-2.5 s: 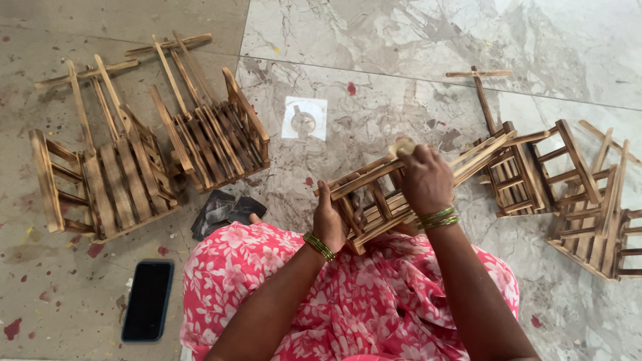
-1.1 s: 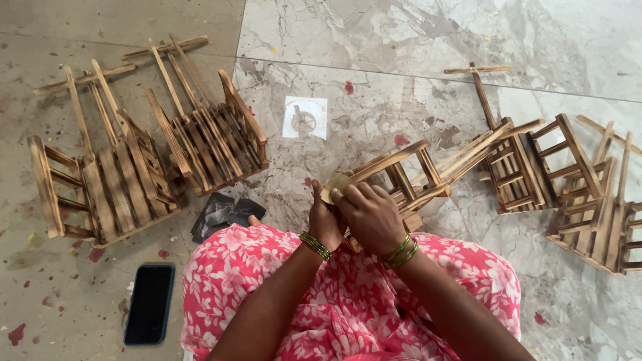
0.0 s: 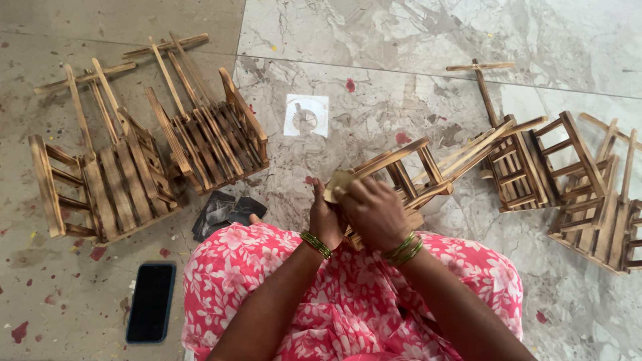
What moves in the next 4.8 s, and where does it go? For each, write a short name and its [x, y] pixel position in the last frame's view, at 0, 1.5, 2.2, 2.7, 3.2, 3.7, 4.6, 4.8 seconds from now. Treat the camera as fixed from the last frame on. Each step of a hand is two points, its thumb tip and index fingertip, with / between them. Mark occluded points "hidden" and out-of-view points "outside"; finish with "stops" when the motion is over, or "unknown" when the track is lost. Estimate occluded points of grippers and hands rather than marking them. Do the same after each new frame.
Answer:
miniature wooden bullock cart: [394, 189] [390, 189] [383, 180] stops
small tan sandpaper piece: [338, 186] [368, 231] [358, 217] [385, 197] [359, 205] [379, 188] [370, 192] [355, 204]
left hand: [312, 179]/[349, 175] [339, 176]/[340, 169] [343, 184]/[340, 174] stops
right hand: [350, 196]/[341, 189] [378, 242]/[372, 228] [370, 225]/[358, 213] [371, 215]/[366, 201] [358, 211]/[352, 201] [358, 215]/[363, 195] [360, 217]/[358, 201] [359, 213]/[351, 204]

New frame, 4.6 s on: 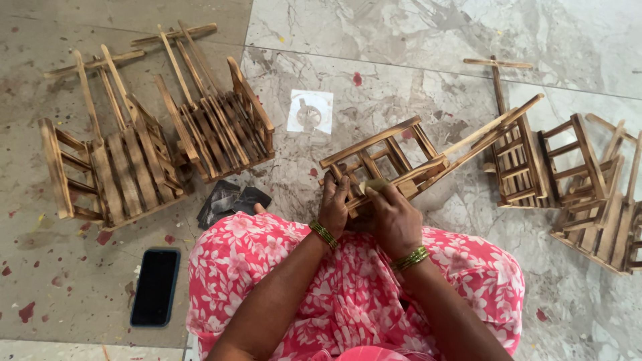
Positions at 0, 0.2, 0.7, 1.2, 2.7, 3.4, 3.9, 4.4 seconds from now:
miniature wooden bullock cart: [387, 172] [386, 171] [385, 170] [380, 171] [376, 173] [375, 168] stops
small tan sandpaper piece: [374, 187] [358, 198] [361, 191] [355, 193] [396, 170] [382, 172] [369, 167] [382, 168]
left hand: [344, 178]/[346, 167] [344, 176]/[346, 165] [340, 177]/[341, 165] [334, 178]/[330, 167] [356, 197]/[334, 164] [368, 195]/[361, 170] [357, 187]/[356, 170] [360, 185]/[364, 169]
right hand: [363, 211]/[362, 194] [362, 206]/[354, 197] [361, 209]/[355, 193] [354, 209]/[351, 196] [401, 184]/[395, 177] [392, 186]/[386, 179] [379, 170]/[373, 172] [381, 184]/[380, 179]

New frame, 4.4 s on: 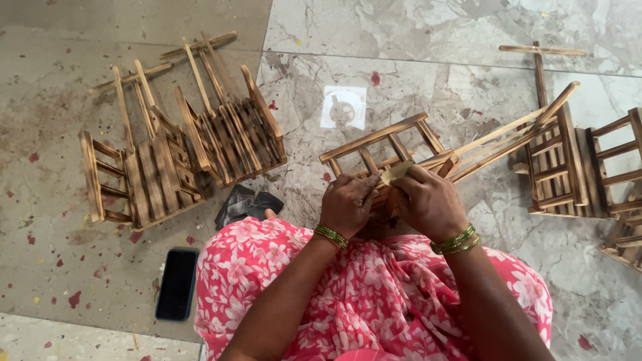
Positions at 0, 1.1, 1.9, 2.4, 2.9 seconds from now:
right hand: [396, 190]/[396, 184] [410, 187]/[404, 178] [395, 182]/[393, 179] [400, 176]/[400, 171] [401, 175]/[402, 170]

